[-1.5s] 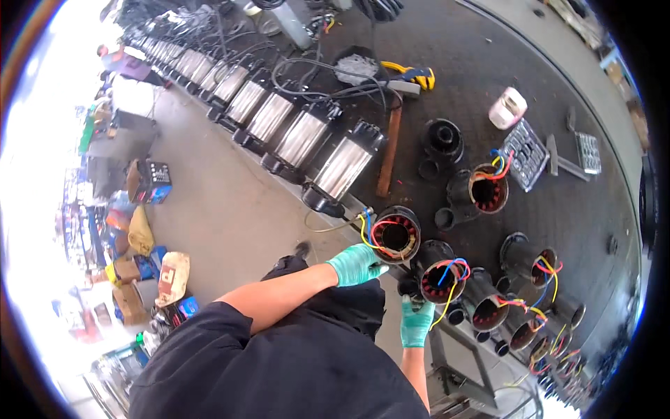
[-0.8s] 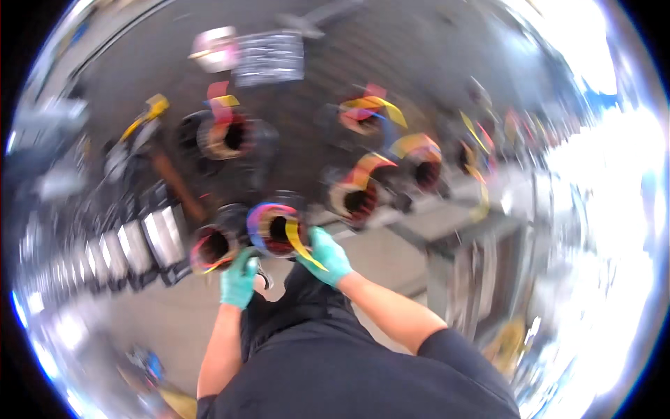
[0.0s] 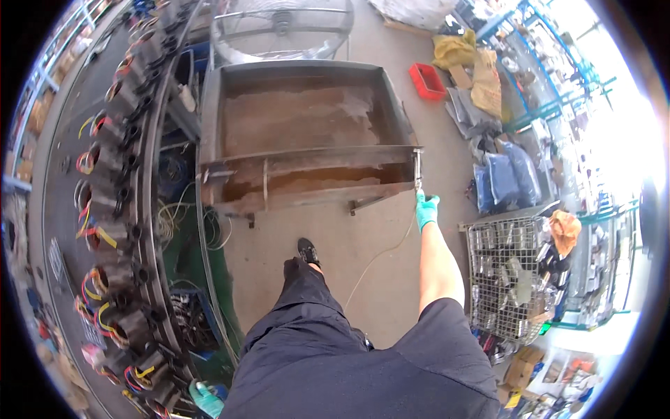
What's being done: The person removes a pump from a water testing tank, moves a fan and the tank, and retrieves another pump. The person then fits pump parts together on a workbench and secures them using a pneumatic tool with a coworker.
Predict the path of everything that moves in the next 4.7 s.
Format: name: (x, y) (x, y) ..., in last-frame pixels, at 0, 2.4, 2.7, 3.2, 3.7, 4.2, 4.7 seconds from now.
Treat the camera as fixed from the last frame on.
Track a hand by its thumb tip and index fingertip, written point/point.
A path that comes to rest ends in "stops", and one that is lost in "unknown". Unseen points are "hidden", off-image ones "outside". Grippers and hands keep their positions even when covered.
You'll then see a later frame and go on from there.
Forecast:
silver pneumatic ratchet wrench: (418, 172) hidden (430, 116) (499, 164) (410, 169) (424, 182) (425, 158)
yellowish air hose: (375, 260) (523, 126) (477, 185) (435, 178) (348, 282) (278, 349) (241, 378)
left hand: (200, 381)/(198, 377) outside (460, 168)/(455, 156) (405, 197)/(414, 185) (222, 347)/(215, 342) (265, 360)/(261, 359) (248, 383)/(243, 383)
right hand: (420, 189)/(428, 195) (476, 176)/(483, 182) (498, 215)/(500, 210) (493, 193)/(499, 193) (417, 189)/(419, 184) (436, 186)/(433, 179) (432, 170)/(431, 167)

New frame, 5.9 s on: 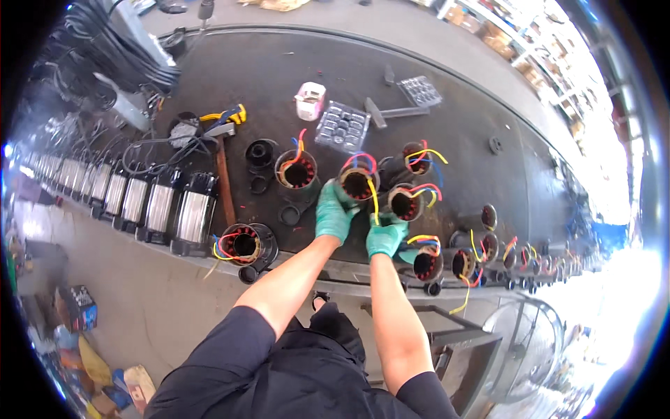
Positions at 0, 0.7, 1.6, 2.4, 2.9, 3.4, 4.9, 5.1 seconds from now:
open motor housing with colored wires: (247, 246) (254, 246) (285, 165) hidden hidden hidden hidden hidden
open motor housing with colored wires: (356, 186) (371, 164) stops
open motor housing with colored wires: (402, 205) (413, 179) stops
left hand: (332, 183)/(341, 179) (271, 270)/(243, 258) (286, 240)/(267, 215) (213, 393)/(217, 394) (214, 384)/(220, 383) (137, 401)/(139, 400) (79, 353)/(84, 357) (74, 331)/(80, 337)
right hand: (374, 217)/(390, 216) (287, 232)/(284, 214) (317, 162)/(316, 151) (259, 278)/(268, 278) (103, 284)/(107, 282) (92, 308)/(95, 308) (67, 315)/(68, 310) (73, 315)/(73, 308)

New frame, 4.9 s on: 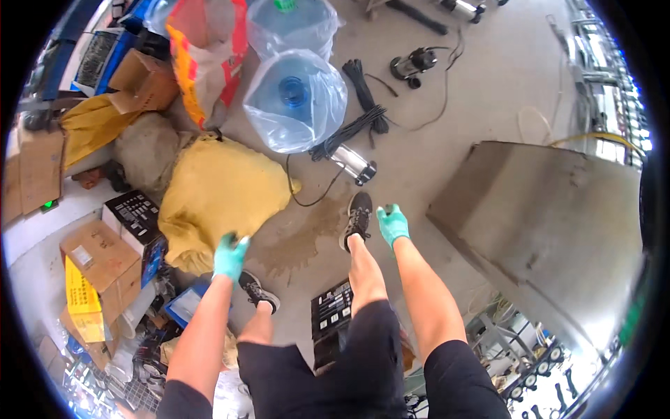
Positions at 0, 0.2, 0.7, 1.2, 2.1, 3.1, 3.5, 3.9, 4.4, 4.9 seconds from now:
steel submersible pump with black ends: (353, 163) (352, 163) (366, 174) (419, 368) outside outside outside outside outside outside
coiled black power cable: (348, 132) (350, 131) (344, 161) (85, 265) outside outside outside outside outside outside
left hand: (247, 238)/(235, 232) (322, 160)/(298, 157) (326, 207)/(320, 202) (145, 357)/(147, 325) outside outside outside outside outside outside
right hand: (378, 207)/(389, 206) (367, 175)/(384, 174) (382, 188)/(389, 176) (417, 378)/(429, 361) outside outside outside outside outside outside

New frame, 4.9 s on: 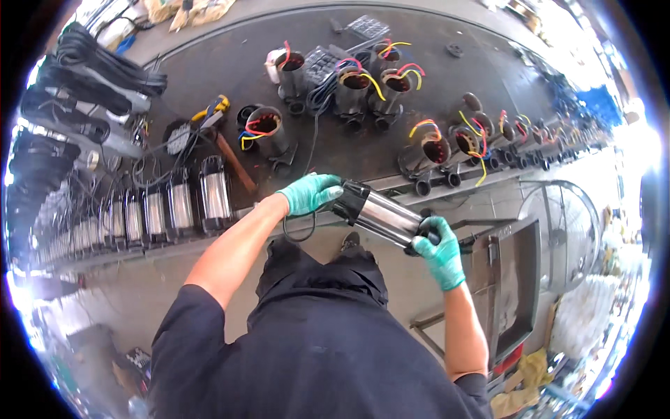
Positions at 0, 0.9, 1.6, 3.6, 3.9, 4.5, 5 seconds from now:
steel submersible pump with black ends: (385, 217) (313, 194) (332, 197) (324, 187) stops
left hand: (337, 190)/(339, 183) (316, 216)/(319, 196) (321, 195)/(315, 172) (299, 166)/(297, 161) (281, 164)/(279, 157) (245, 247)/(240, 246) (244, 278)/(241, 273)
right hand: (416, 241)/(421, 229) (299, 210)/(327, 187) (268, 167)/(304, 164) (337, 176)/(350, 150) (340, 179)/(354, 152) (381, 165)/(377, 150) (337, 174)/(332, 160)

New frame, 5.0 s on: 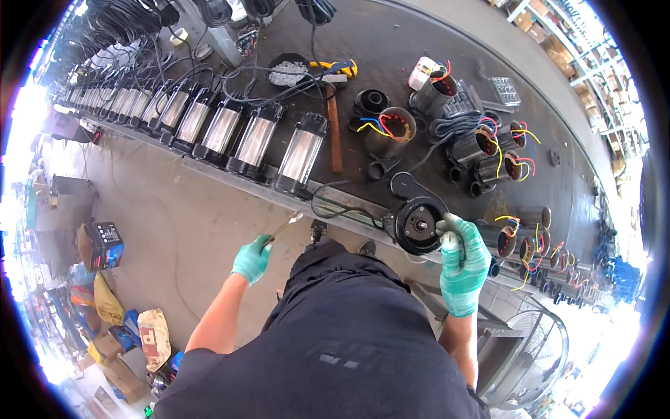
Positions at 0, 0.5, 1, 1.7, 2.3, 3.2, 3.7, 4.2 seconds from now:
orange pneumatic screwdriver: hidden outside outside (362, 241) (346, 293) (309, 300) (274, 323) (275, 331)
yellowish air hose: (281, 228) (247, 241) (224, 236) (287, 215) (236, 226) (241, 294) (189, 318) (205, 265)
left hand: (271, 244)/(270, 236) (252, 272)/(259, 253) (230, 250)/(233, 225) (297, 232)/(296, 196) (302, 296)/(300, 276) (291, 312)/(285, 296) (255, 337)/(249, 329) (263, 311)/(259, 296)
right hand: (446, 232)/(449, 218) (504, 14)/(518, 5) outside (360, 271)/(369, 233) (357, 314)/(364, 289) (321, 313)/(321, 296) (289, 320)/(277, 308) (271, 327)/(263, 328)

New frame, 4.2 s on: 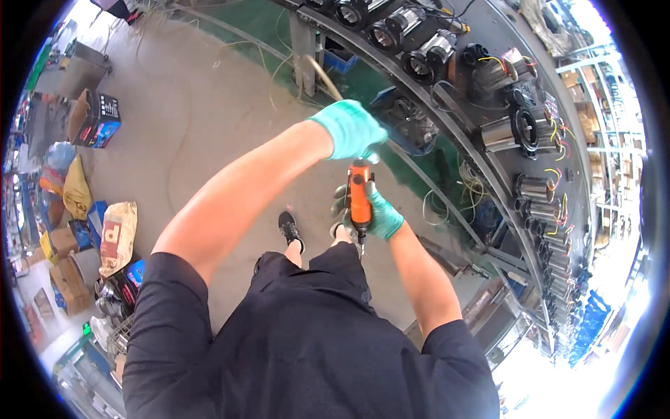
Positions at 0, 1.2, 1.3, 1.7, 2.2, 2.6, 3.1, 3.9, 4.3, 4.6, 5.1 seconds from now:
orange pneumatic screwdriver: (359, 197) (403, 183) (405, 184) (403, 182) (413, 179) (415, 181) (419, 187) (430, 197) (414, 199) (412, 203) (407, 204)
yellowish air hose: (325, 79) hidden hidden hidden (382, 164) (382, 159) hidden hidden hidden (373, 163) (375, 169)
left hand: (368, 158)/(369, 140) (231, 297)/(232, 297) (230, 284)/(232, 284) (231, 281)/(232, 281) (233, 283)/(235, 283) (233, 279)/(234, 280) (238, 274)/(239, 274) (233, 285)/(234, 285) (223, 276)/(225, 276) (227, 264)/(229, 264) (238, 247)/(240, 247)
right hand: (371, 181)/(338, 193) (419, 181)/(413, 183) (420, 180)/(414, 182) (419, 180)/(412, 182) (431, 178)/(423, 177) (430, 181)/(423, 182) (435, 188)/(429, 185) (440, 191)/(433, 184) (427, 193)/(420, 192) (424, 196)/(417, 197) (422, 201)/(415, 201)

